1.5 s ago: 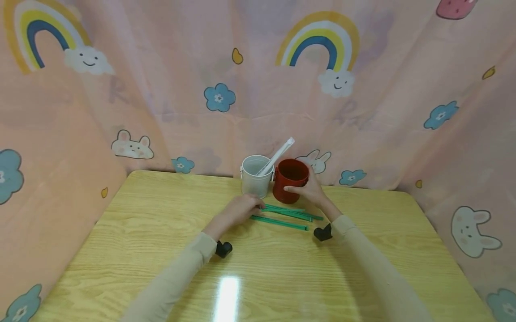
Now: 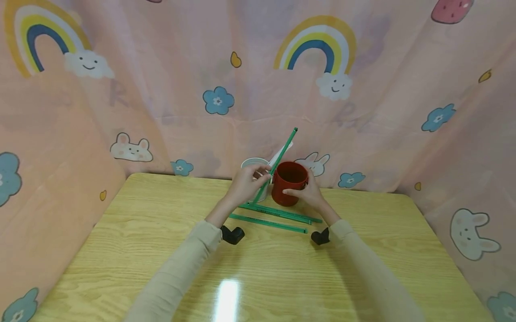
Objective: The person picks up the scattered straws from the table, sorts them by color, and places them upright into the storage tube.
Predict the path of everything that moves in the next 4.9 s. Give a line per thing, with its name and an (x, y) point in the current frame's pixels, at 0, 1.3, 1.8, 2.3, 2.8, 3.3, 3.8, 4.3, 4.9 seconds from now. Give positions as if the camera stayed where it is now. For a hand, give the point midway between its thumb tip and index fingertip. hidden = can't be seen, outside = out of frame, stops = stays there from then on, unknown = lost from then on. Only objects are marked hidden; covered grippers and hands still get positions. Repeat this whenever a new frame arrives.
thin green wrapped straw: (274, 167) (288, 145) (293, 160) (301, 167) (306, 177) stops
left hand: (279, 172) (294, 152) (298, 164) (302, 171) (298, 174) (292, 197) (283, 214) (279, 220) (276, 222)

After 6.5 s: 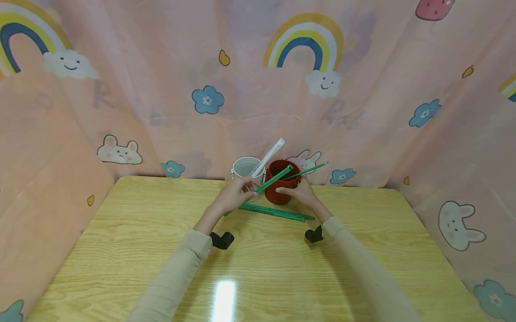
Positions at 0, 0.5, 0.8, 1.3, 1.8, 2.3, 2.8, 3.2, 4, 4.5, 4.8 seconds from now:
wide green wrapped straw: (259, 190) (262, 171) (267, 158) (272, 149) (278, 140) (282, 151) (292, 163) (299, 171) stops
left hand: (267, 191) (270, 171) (274, 161) (279, 151) (285, 143) (290, 149) (298, 162) (298, 168) (290, 184) (283, 196) (278, 203)

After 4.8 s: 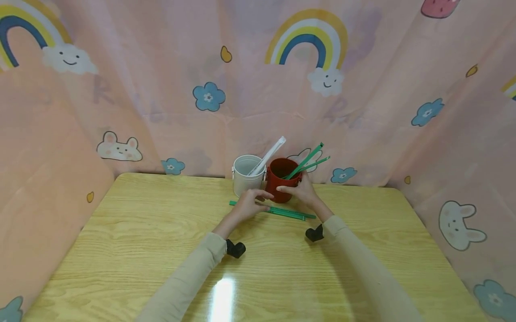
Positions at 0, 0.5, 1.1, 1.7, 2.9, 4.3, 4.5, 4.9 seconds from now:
green wrapped straw: (268, 210) (268, 210) (266, 217) (261, 215) (248, 211) (265, 191) (269, 181) (274, 161)
green wrapped straw: (277, 209) (277, 209) (276, 217) (271, 216) (264, 215) stops
left hand: (279, 202) (276, 203) (276, 212) (270, 212) (259, 210) (274, 189) (277, 182) (281, 164)

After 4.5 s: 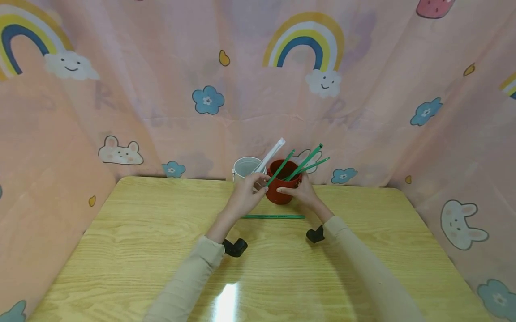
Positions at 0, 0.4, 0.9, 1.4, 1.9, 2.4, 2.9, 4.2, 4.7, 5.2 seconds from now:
green wrapped straw: (269, 182) (273, 163) (280, 151) (287, 151) (296, 162) (299, 168) (300, 175) stops
left hand: (277, 183) (281, 165) (287, 154) (294, 152) (302, 163) (301, 169) (292, 174) (273, 206) (269, 216) (267, 218)

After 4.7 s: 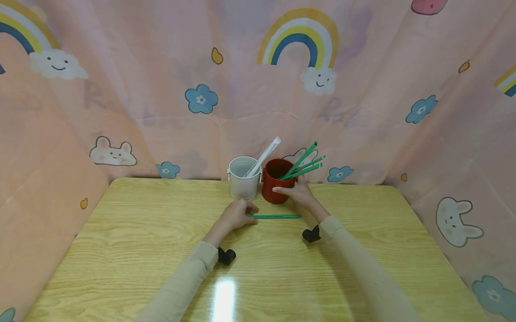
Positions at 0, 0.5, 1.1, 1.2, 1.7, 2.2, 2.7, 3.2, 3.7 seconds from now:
green wrapped straw: (261, 216) (259, 219) (255, 206) (257, 199) (259, 183) (266, 158) (275, 142) (282, 155) (295, 163)
left hand: (265, 215) (264, 218) (257, 208) (257, 204) (263, 189) (271, 168) (280, 154) (288, 160) (291, 170)

